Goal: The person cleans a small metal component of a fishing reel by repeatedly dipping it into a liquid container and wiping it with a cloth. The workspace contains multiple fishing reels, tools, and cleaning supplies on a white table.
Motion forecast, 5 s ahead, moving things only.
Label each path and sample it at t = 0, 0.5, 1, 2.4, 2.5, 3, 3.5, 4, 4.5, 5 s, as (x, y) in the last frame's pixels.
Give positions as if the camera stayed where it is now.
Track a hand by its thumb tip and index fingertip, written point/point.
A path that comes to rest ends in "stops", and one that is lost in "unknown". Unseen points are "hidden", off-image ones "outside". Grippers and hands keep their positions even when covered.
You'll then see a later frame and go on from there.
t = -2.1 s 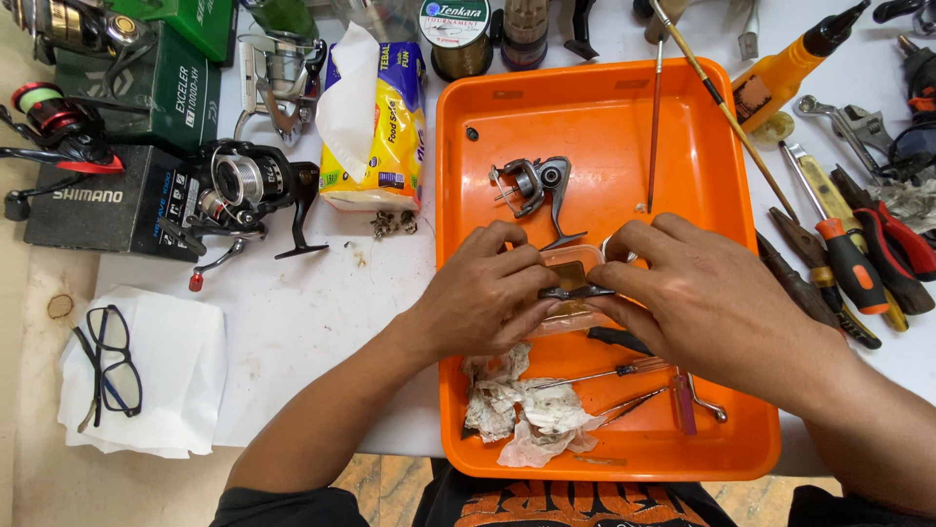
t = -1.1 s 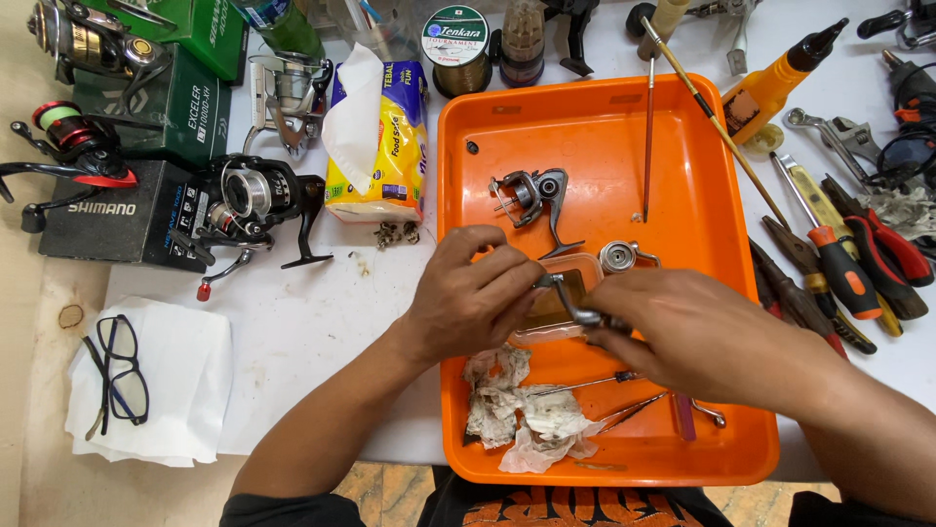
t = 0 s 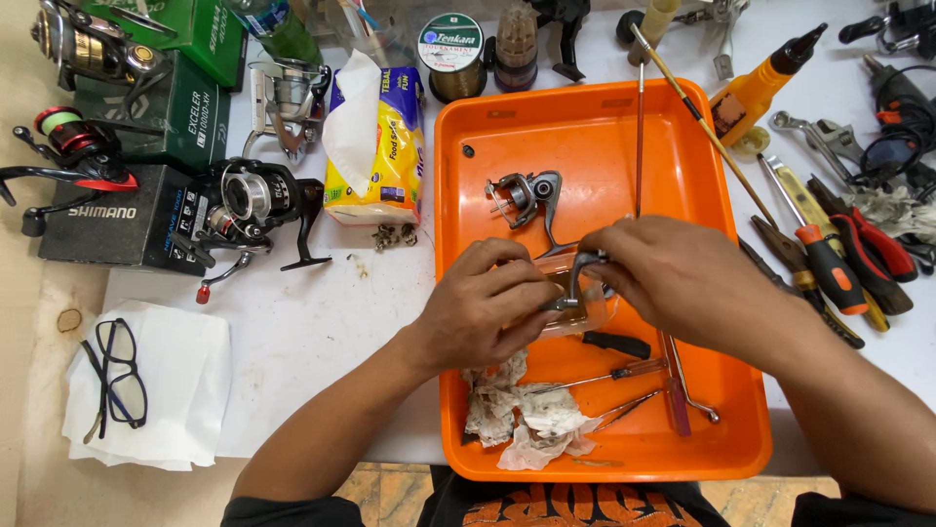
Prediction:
metal fishing reel crank handle: (576, 274) (573, 290) (571, 299) (579, 302) (566, 319) (573, 305) (575, 290) (572, 285) (562, 308) (567, 305)
left hand: (553, 307)/(555, 291) (551, 305)/(553, 289) (554, 304)/(551, 291) (547, 310)/(547, 294) (540, 293)/(537, 285) (546, 294)/(543, 289) (550, 311)/(548, 303) (551, 317)/(554, 304) (541, 298)/(544, 284) (546, 322)/(548, 307)
right hand: (592, 274)/(587, 247) (584, 300)/(587, 282) (592, 332)/(606, 317) (594, 321)/(607, 307) (595, 356)/(611, 346) (590, 337)/(578, 305) (594, 300)/(589, 272) (587, 287)/(575, 262) (588, 335)/(588, 322) (578, 306)/(588, 297)

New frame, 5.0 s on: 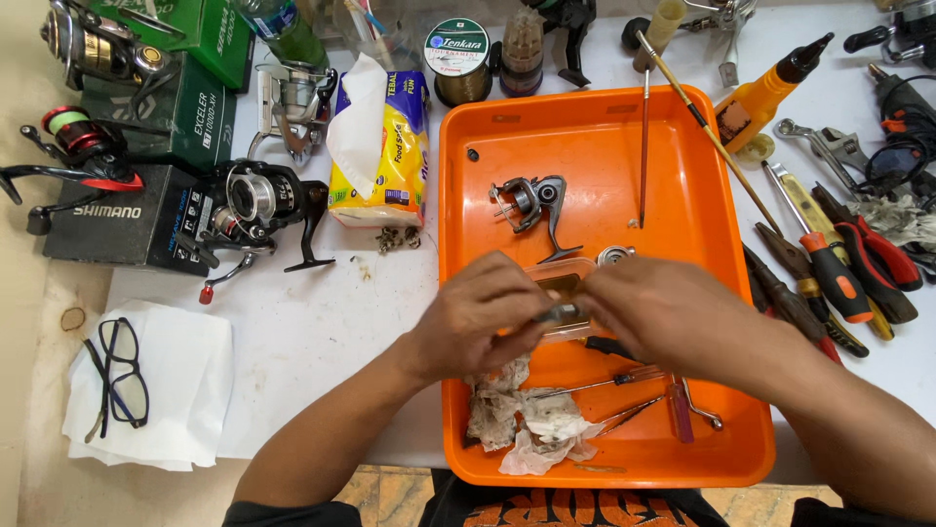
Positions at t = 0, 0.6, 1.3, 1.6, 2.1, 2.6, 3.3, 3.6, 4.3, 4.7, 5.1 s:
metal fishing reel crank handle: (572, 309) (564, 305) (579, 293) (567, 306) (580, 307) (578, 290) (561, 303) (571, 278) (570, 272) (560, 299) (573, 286)
left hand: (551, 325)/(552, 310) (544, 306)/(544, 295) (562, 325)/(560, 314) (542, 306)/(542, 291) (559, 323)/(568, 307) (553, 318)/(563, 305) (532, 290)/(537, 277) (544, 314)/(556, 302) (537, 309)/(547, 294) (525, 282)/(529, 269) (541, 305)/(546, 289)
right hand: (582, 310)/(592, 301) (583, 327)/(588, 321) (594, 287)/(584, 258) (567, 338)/(591, 322) (587, 316)/(600, 299) (587, 269)/(582, 286) (581, 332)/(587, 318) (594, 261)/(598, 257) (595, 279)/(621, 263) (590, 331)/(611, 309) (585, 301)/(604, 286)

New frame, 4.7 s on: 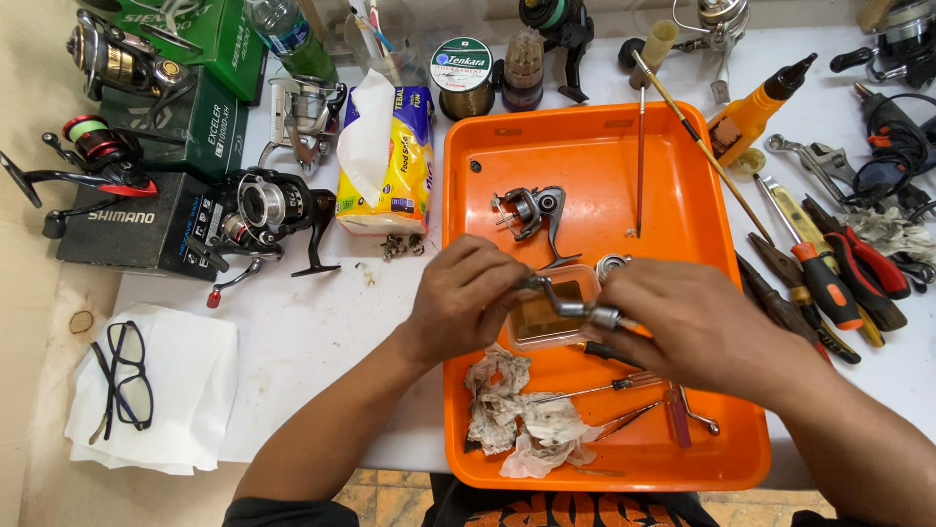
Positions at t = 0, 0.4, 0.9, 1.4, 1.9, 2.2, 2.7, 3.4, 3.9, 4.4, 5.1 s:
metal fishing reel crank handle: (559, 305) (571, 293) (573, 314) (560, 314) (557, 308) (591, 309) (559, 312) (560, 299) (586, 312) (586, 303) (564, 291)
left hand: (525, 288)/(529, 276) (541, 309)/(545, 294) (548, 312)/(548, 299) (538, 295)/(537, 280) (533, 293)/(535, 285) (565, 334)/(573, 325) (538, 293)/(538, 277) (545, 310)/(544, 292) (568, 332)/(573, 326) (547, 316)/(561, 307) (553, 316)/(557, 302)
right hand: (588, 336)/(608, 315) (583, 308)/(602, 293) (594, 338)/(607, 322) (582, 329)/(608, 335) (584, 306)/(609, 326) (622, 282)/(648, 310) (580, 319)/(610, 342) (574, 285)/(598, 316) (591, 289)/(605, 277) (593, 309)/(605, 284) (578, 288)/(580, 275)

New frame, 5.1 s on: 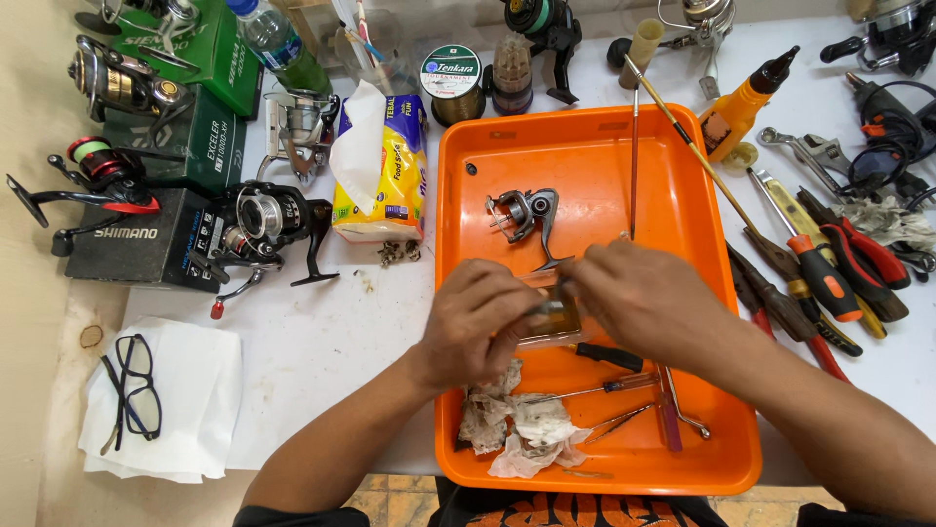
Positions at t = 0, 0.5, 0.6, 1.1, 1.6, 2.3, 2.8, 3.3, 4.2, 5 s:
metal fishing reel crank handle: (556, 293) (550, 296) (545, 304) (545, 300) (543, 292) (561, 282) (567, 310) (558, 320) (554, 323) (551, 315)
left hand: (543, 318)/(547, 304) (538, 308)/(542, 296) (530, 292)/(532, 280) (530, 290)/(534, 278) (528, 298)/(534, 279) (543, 312)/(546, 299) (524, 305)/(536, 294) (519, 300)/(531, 290) (523, 296)/(530, 295) (537, 318)/(539, 305)
right hand: (571, 288)/(572, 275) (560, 300)/(567, 284) (552, 333)/(570, 323) (557, 332)/(566, 319) (552, 318)/(559, 304) (576, 282)/(576, 261) (588, 324)/(596, 315) (566, 349)/(587, 331) (561, 351)/(578, 344) (551, 320)/(556, 304)

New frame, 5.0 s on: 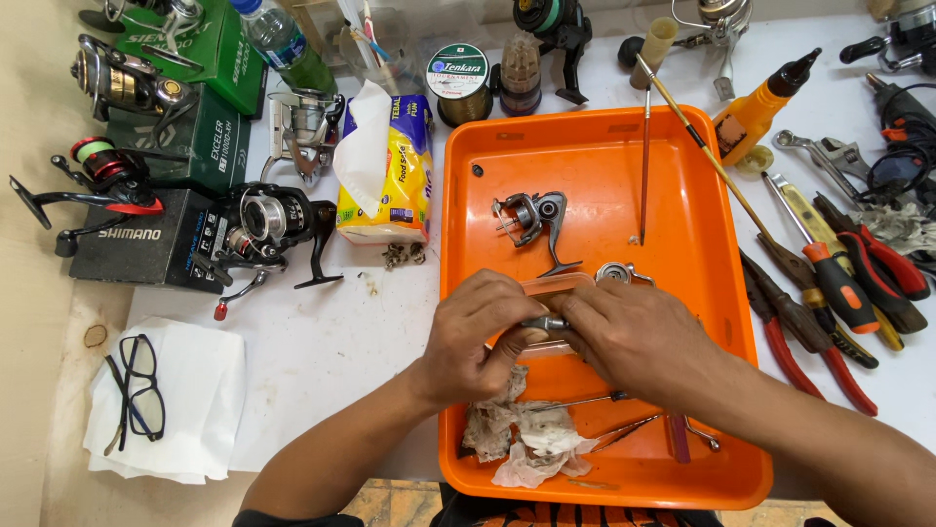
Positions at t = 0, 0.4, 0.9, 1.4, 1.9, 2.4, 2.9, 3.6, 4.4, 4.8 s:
metal fishing reel crank handle: (560, 324) (566, 309) (580, 302) (576, 307) (575, 330) (580, 320) (583, 303) (549, 325) (575, 302) (564, 320)
left hand: (546, 328)/(549, 314) (549, 324)/(557, 310) (563, 326)/(567, 316) (551, 326)/(556, 319) (548, 321)/(558, 316) (558, 331)/(559, 319) (558, 328)/(560, 318) (537, 302)/(539, 288) (559, 322)/(566, 309) (552, 325)/(560, 311)
right hand: (560, 327)/(565, 310) (574, 309)/(568, 282) (602, 290)/(582, 261) (605, 285)/(571, 259) (576, 346)/(584, 332) (593, 319)/(593, 304) (599, 304)/(591, 280) (555, 358)/(557, 340) (595, 283)/(577, 265) (582, 326)/(554, 300)

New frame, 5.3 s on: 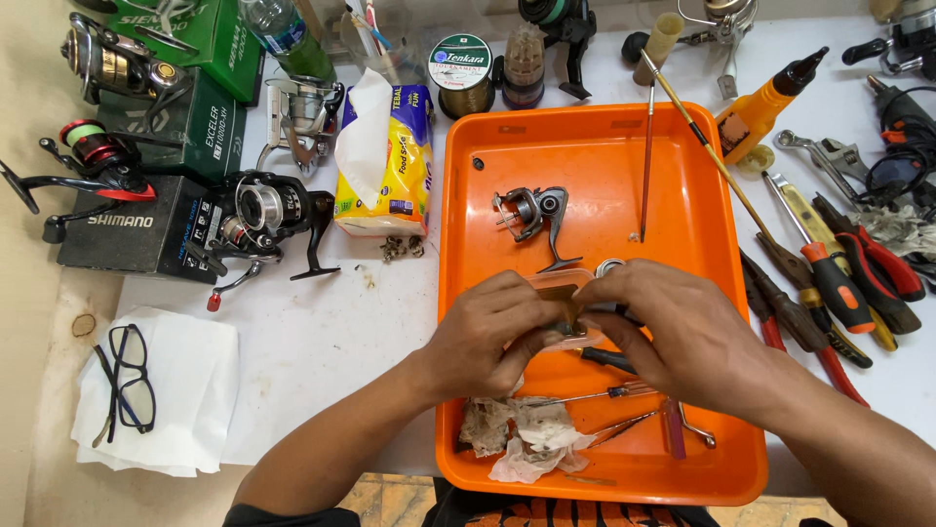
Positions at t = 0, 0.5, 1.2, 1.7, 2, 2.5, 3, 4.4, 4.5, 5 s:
metal fishing reel crank handle: (578, 318) (549, 326) (572, 314) (548, 322) (576, 299) (574, 310) (556, 335) (587, 306) (588, 301) (590, 295)
left hand: (561, 333)/(562, 320) (530, 302)/(533, 292) (548, 321)/(555, 316) (528, 297)/(525, 290) (557, 326)/(562, 319) (557, 333)/(559, 325) (530, 309)/(536, 303) (559, 335)/(561, 313) (558, 335)/(563, 310) (551, 311)/(552, 279)
right hand: (590, 320)/(583, 298) (554, 363)/(584, 359) (588, 322)/(577, 300) (557, 357)/(576, 350) (593, 283)/(577, 266) (575, 324)/(577, 281) (558, 377)/(588, 365) (610, 285)/(591, 316) (609, 280)/(587, 317) (609, 287)/(595, 303)

